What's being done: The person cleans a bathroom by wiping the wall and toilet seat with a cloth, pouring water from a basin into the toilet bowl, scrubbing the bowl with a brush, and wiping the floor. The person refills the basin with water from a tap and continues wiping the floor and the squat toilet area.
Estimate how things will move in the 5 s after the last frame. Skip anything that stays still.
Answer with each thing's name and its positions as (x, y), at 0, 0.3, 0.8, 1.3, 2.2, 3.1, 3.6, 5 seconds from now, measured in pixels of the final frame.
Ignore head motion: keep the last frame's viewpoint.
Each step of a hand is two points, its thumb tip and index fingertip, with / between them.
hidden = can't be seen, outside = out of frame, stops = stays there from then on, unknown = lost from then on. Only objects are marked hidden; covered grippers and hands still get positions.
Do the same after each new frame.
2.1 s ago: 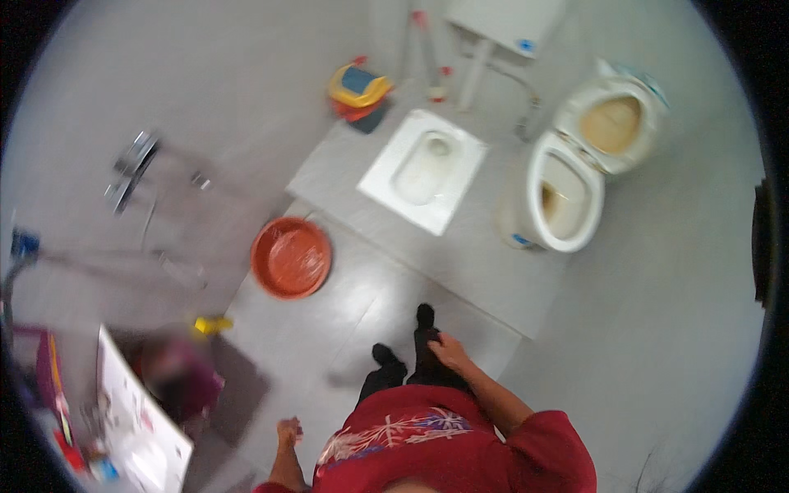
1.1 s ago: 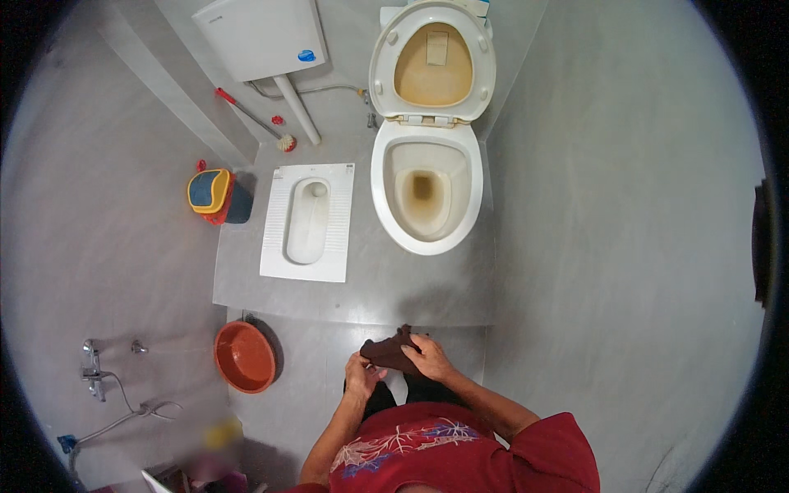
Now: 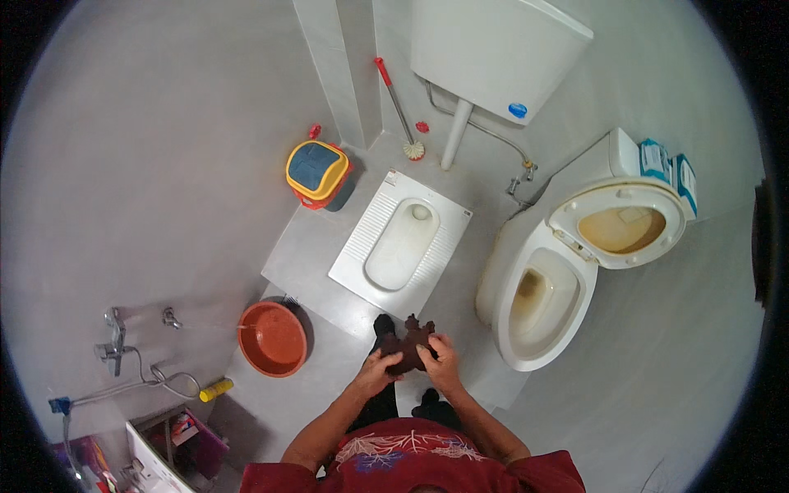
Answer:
dark brown cloth: (408, 345) (377, 317) (360, 293) hidden hidden (390, 293) (350, 297) (388, 329)
red-handled toilet brush: (399, 111) (399, 111) (399, 111) (399, 111) (403, 128) (515, 329) stops
left hand: (400, 352)/(402, 346) (369, 312)/(385, 309) (369, 296)/(363, 299) (341, 274)/(332, 267) (307, 264)/(300, 252) (393, 305)/(385, 291) (365, 303)/(355, 299) (403, 330)/(392, 324)
right hand: (421, 350)/(424, 342) (374, 350)/(367, 336) (417, 244)/(415, 241) (388, 111)/(385, 117) (379, 101)/(383, 105) (515, 413)/(535, 398) (509, 364)/(521, 350) (523, 361)/(531, 351)

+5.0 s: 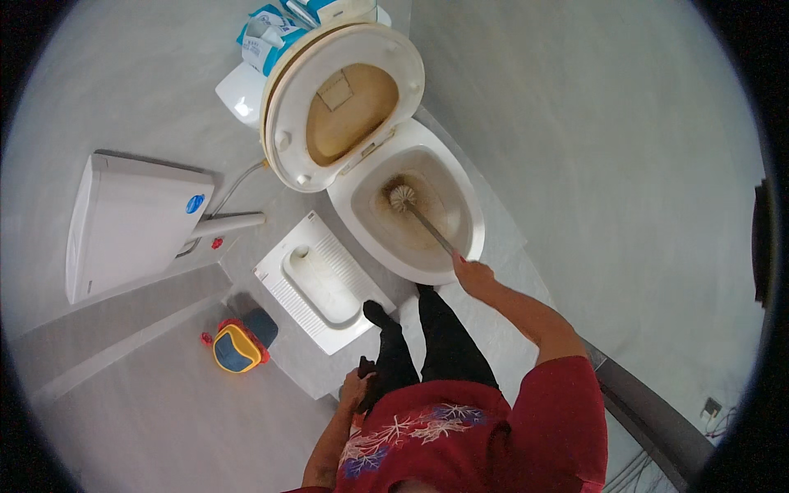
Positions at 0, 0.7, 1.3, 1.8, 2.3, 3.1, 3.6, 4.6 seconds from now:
dark brown cloth: (367, 381) (362, 384) (355, 384) (352, 388) (345, 374) (347, 389) (343, 397) (337, 390)
red-handled toilet brush: (439, 238) (431, 221) (426, 231) (421, 246) (413, 256) (462, 268) (412, 271) (405, 248)
left hand: (372, 372)/(367, 372) (365, 376)/(361, 375) (357, 374)/(355, 374) (352, 378)/(353, 379) (349, 365)/(349, 364) (348, 380)/(348, 379) (345, 389)/(344, 389) (340, 383)/(339, 383)
right hand: (460, 271)/(456, 254) (451, 249)/(450, 236) (445, 256)/(446, 248) (450, 289)/(449, 270) (425, 294)/(429, 277) (494, 300)/(489, 278) (426, 313)/(429, 287) (397, 277)/(401, 273)

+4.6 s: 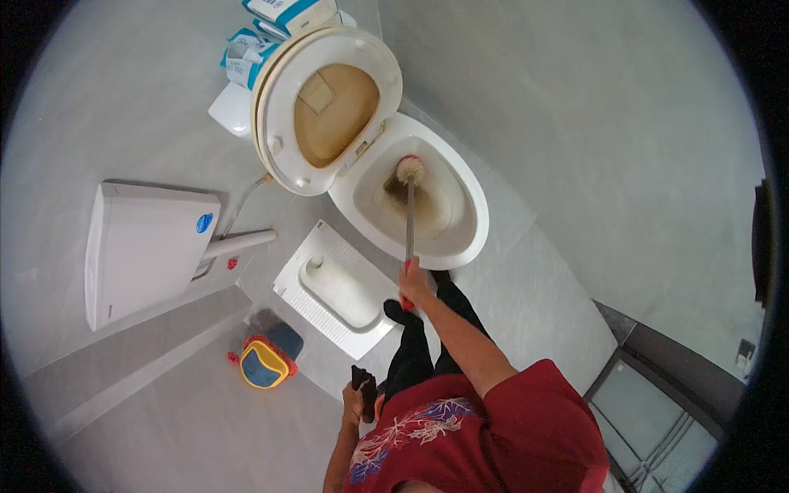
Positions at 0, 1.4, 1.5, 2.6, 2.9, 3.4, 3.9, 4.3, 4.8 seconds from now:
dark brown cloth: (365, 388) (360, 402) (360, 403) (380, 389) (382, 381) (397, 377) (414, 345) (462, 363) (449, 360)
red-handled toilet brush: (409, 235) (396, 238) (390, 251) (416, 240) (471, 266) (479, 249) (482, 240) (446, 276) (447, 259)
left hand: (367, 381)/(366, 381) (361, 393)/(362, 392) (361, 393)/(361, 392) (381, 381)/(380, 381) (384, 376)/(383, 377) (398, 370)/(394, 369) (414, 342)/(420, 336) (480, 326)/(482, 346) (468, 332)/(467, 339)
right hand: (406, 266)/(410, 262) (396, 273)/(399, 269) (389, 284)/(393, 278) (443, 275)/(439, 261) (512, 299)/(503, 279) (520, 275)/(508, 255) (518, 273)/(510, 250) (460, 311)/(470, 309) (446, 273)/(456, 254)

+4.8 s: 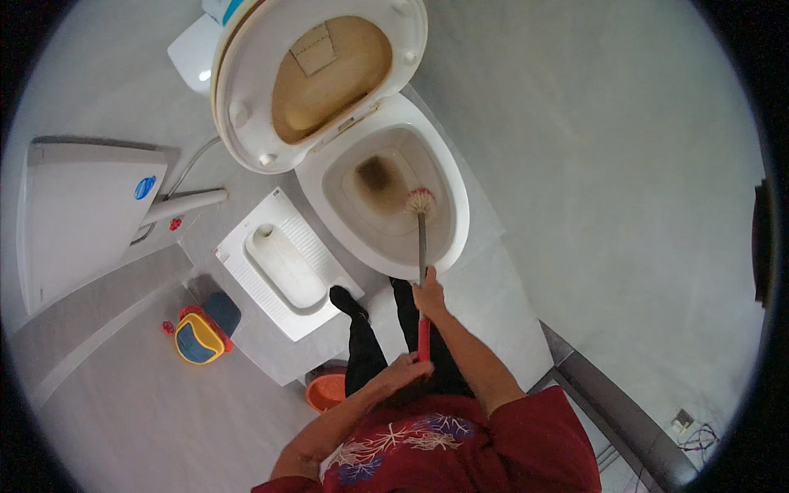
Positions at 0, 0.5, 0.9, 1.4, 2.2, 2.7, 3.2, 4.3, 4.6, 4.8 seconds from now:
dark brown cloth: (407, 389) (424, 368) (405, 366) (399, 374) (413, 329) (420, 313) (438, 314) (418, 286) (427, 314) (421, 309)
red-handled toilet brush: (423, 275) (430, 257) (413, 256) (411, 260) (397, 232) (397, 221) (404, 224) (398, 205) (404, 221) (396, 221)
left hand: (433, 366)/(429, 370) (449, 342)/(441, 349) (425, 340)/(421, 345) (419, 345)/(416, 347) (421, 298)/(421, 304) (429, 268)/(433, 280) (438, 264)/(446, 279) (430, 252)/(439, 265) (440, 283)/(443, 285) (418, 275)/(433, 275)
right hand: (415, 285)/(429, 266) (421, 261)/(431, 236) (408, 259)/(412, 240) (405, 262)/(417, 239) (392, 237)/(395, 213) (391, 230)/(392, 210) (399, 232)/(396, 207) (392, 219)/(391, 199) (399, 231)/(396, 207) (391, 232)/(389, 210)

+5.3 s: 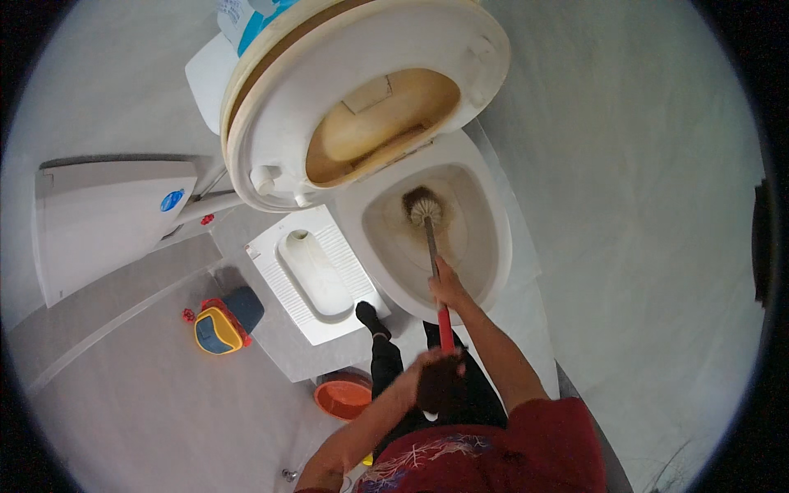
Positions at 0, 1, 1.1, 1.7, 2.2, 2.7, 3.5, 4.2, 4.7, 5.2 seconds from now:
dark brown cloth: (439, 383) (408, 400) (421, 421) (359, 432) (382, 392) (380, 447) (312, 459) (348, 442) (388, 438) (400, 448)
red-handled toilet brush: (438, 279) (423, 284) (430, 307) (383, 305) (418, 276) (444, 328) (471, 394) (450, 343) (490, 271) (459, 304)
left hand: (455, 358)/(464, 354) (426, 377)/(429, 377) (437, 405)/(444, 402) (388, 405)/(387, 408) (406, 358)/(407, 363) (405, 440)/(409, 437) (326, 447)/(331, 438) (351, 426)/(357, 411) (393, 414)/(394, 401) (393, 429)/(401, 415)
right hand: (432, 281)/(434, 261) (414, 289)/(426, 262) (421, 318)/(435, 287) (379, 310)/(396, 280) (409, 269)/(425, 246) (440, 332)/(442, 305) (472, 405)/(476, 375) (439, 345)/(439, 320) (477, 266)/(477, 245) (456, 314)/(443, 289)

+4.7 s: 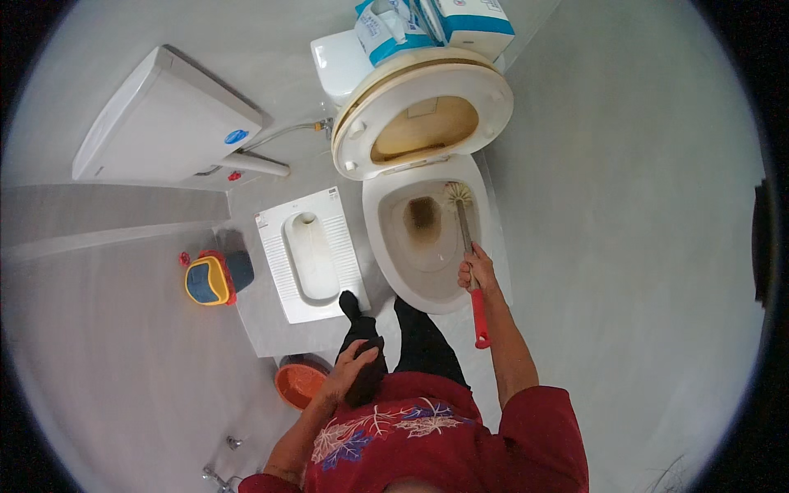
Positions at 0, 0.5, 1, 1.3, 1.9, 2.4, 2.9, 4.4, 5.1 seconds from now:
dark brown cloth: (365, 376) (373, 390) (369, 392) (369, 381) (341, 404) (386, 402) (401, 396) (267, 457) (257, 430)
red-handled toilet brush: (471, 264) (439, 292) (427, 251) (433, 289) (452, 321) (466, 260) (456, 295) (482, 294) (466, 319)
left hand: (377, 349)/(376, 345) (373, 364)/(380, 360) (380, 390)/(374, 369) (379, 394)/(374, 366) (350, 402)/(344, 380) (394, 397)/(388, 382) (415, 404)/(401, 384) (250, 452)/(256, 453) (243, 429)/(247, 430)
right hand: (462, 257)/(465, 243) (436, 299)/(428, 279) (417, 246)/(417, 249) (424, 294)/(424, 269) (448, 328)/(449, 303) (460, 261)/(458, 239) (451, 297)/(449, 276) (476, 297)/(476, 277) (462, 327)/(463, 305)

